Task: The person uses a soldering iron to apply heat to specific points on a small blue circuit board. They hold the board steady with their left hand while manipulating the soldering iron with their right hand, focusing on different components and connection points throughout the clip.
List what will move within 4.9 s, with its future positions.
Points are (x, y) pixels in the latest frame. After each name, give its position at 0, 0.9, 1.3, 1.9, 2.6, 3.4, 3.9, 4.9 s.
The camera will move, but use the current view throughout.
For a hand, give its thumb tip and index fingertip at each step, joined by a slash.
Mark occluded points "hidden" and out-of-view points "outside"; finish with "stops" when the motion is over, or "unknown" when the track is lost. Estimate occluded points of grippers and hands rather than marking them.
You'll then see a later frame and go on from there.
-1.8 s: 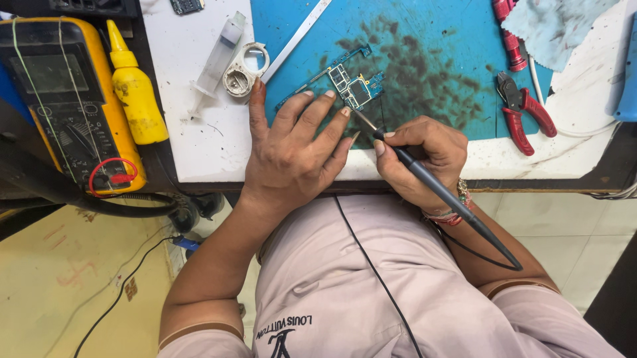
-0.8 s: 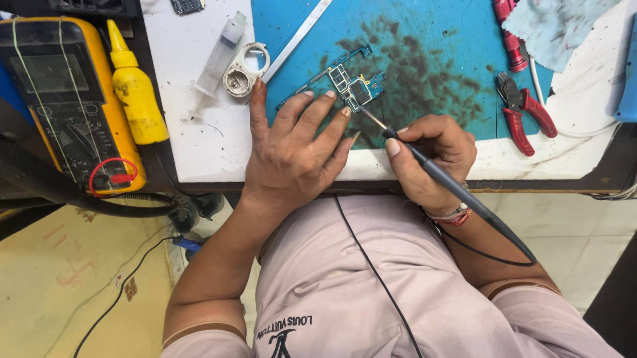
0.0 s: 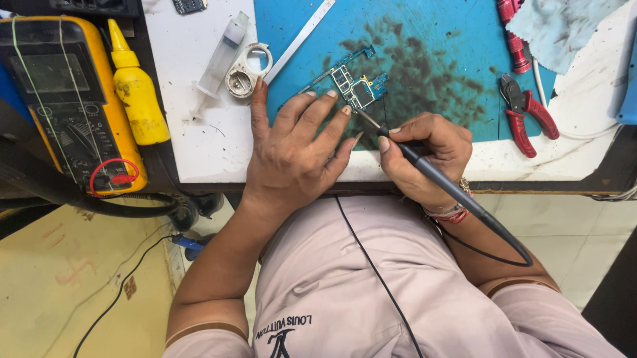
soldering iron with grey handle: (430, 171) (429, 170) (430, 171) (436, 167) (439, 157) (443, 160) (447, 164) (451, 165)
left hand: (352, 139)/(345, 110) (353, 139)/(346, 110) (353, 139)/(345, 109) (353, 138)/(344, 107) (342, 126)/(322, 83) (349, 119)/(353, 96) (349, 126)/(358, 108) (337, 124)/(328, 88)
right hand: (384, 138)/(400, 137) (383, 138)/(397, 136) (384, 137)/(398, 134) (394, 133)/(408, 128) (408, 128)/(419, 104) (406, 128)/(419, 116) (402, 130)/(414, 128) (407, 127)/(420, 120)

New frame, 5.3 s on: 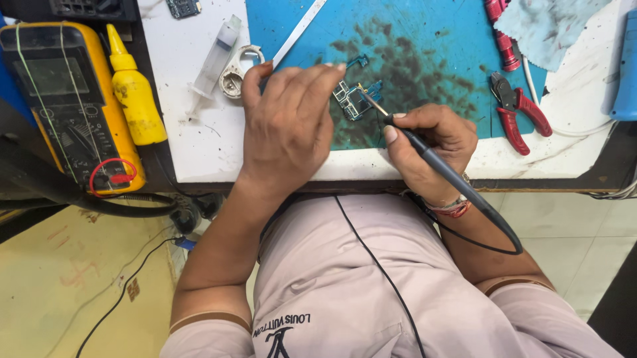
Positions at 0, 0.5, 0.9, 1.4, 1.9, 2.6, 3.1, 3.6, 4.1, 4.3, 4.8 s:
left hand: (324, 102)/(337, 69) (348, 134)/(345, 117) (345, 132)/(347, 117) (343, 133)/(347, 117) (344, 132)/(347, 116) (343, 134)/(347, 117) (344, 134)/(347, 118) (344, 133)/(347, 117) (344, 134)/(348, 118) (345, 131)/(348, 116) (347, 131)/(342, 114)
right hand: (392, 128)/(401, 122) (384, 135)/(399, 133) (380, 135)/(394, 133) (381, 135)/(394, 133) (381, 135)/(395, 134) (381, 133)/(394, 131) (380, 132)/(393, 132) (379, 132)/(392, 131) (379, 131)/(391, 131) (378, 131)/(392, 130) (389, 125)/(409, 113)

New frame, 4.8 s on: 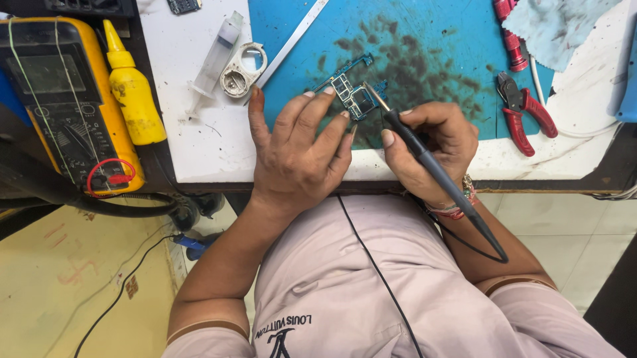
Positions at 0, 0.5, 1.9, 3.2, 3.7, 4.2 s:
soldering iron with grey handle: (427, 161) (436, 151) (441, 168) stops
right hand: (390, 130)/(411, 118) (400, 124)/(420, 114) (403, 135)/(407, 139) (406, 135)/(409, 140) (412, 133)/(414, 138) (412, 135)/(413, 135)

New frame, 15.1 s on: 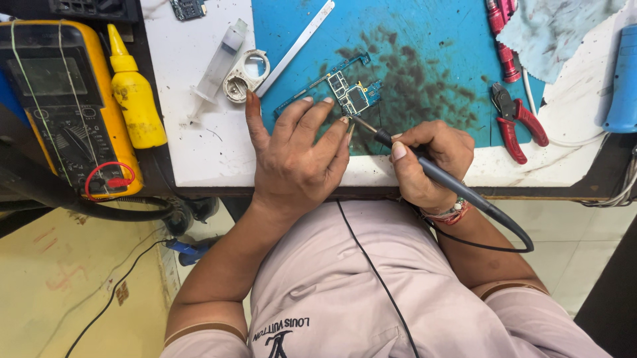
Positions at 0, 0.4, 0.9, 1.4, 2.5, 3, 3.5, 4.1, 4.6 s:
left hand: (349, 136)/(343, 123) (347, 136)/(342, 121) (346, 135)/(342, 122) (347, 136)/(341, 123) (347, 138)/(340, 124) (346, 137)/(341, 123) (347, 138)/(341, 123) (337, 144)/(325, 153) (330, 176)/(304, 118)
right hand: (399, 141)/(403, 141) (399, 141)/(404, 141) (398, 144)/(403, 142) (399, 143)/(404, 143) (396, 143)/(400, 142) (394, 142)/(399, 141) (393, 142)/(398, 140) (407, 137)/(409, 116) (402, 135)/(402, 112)

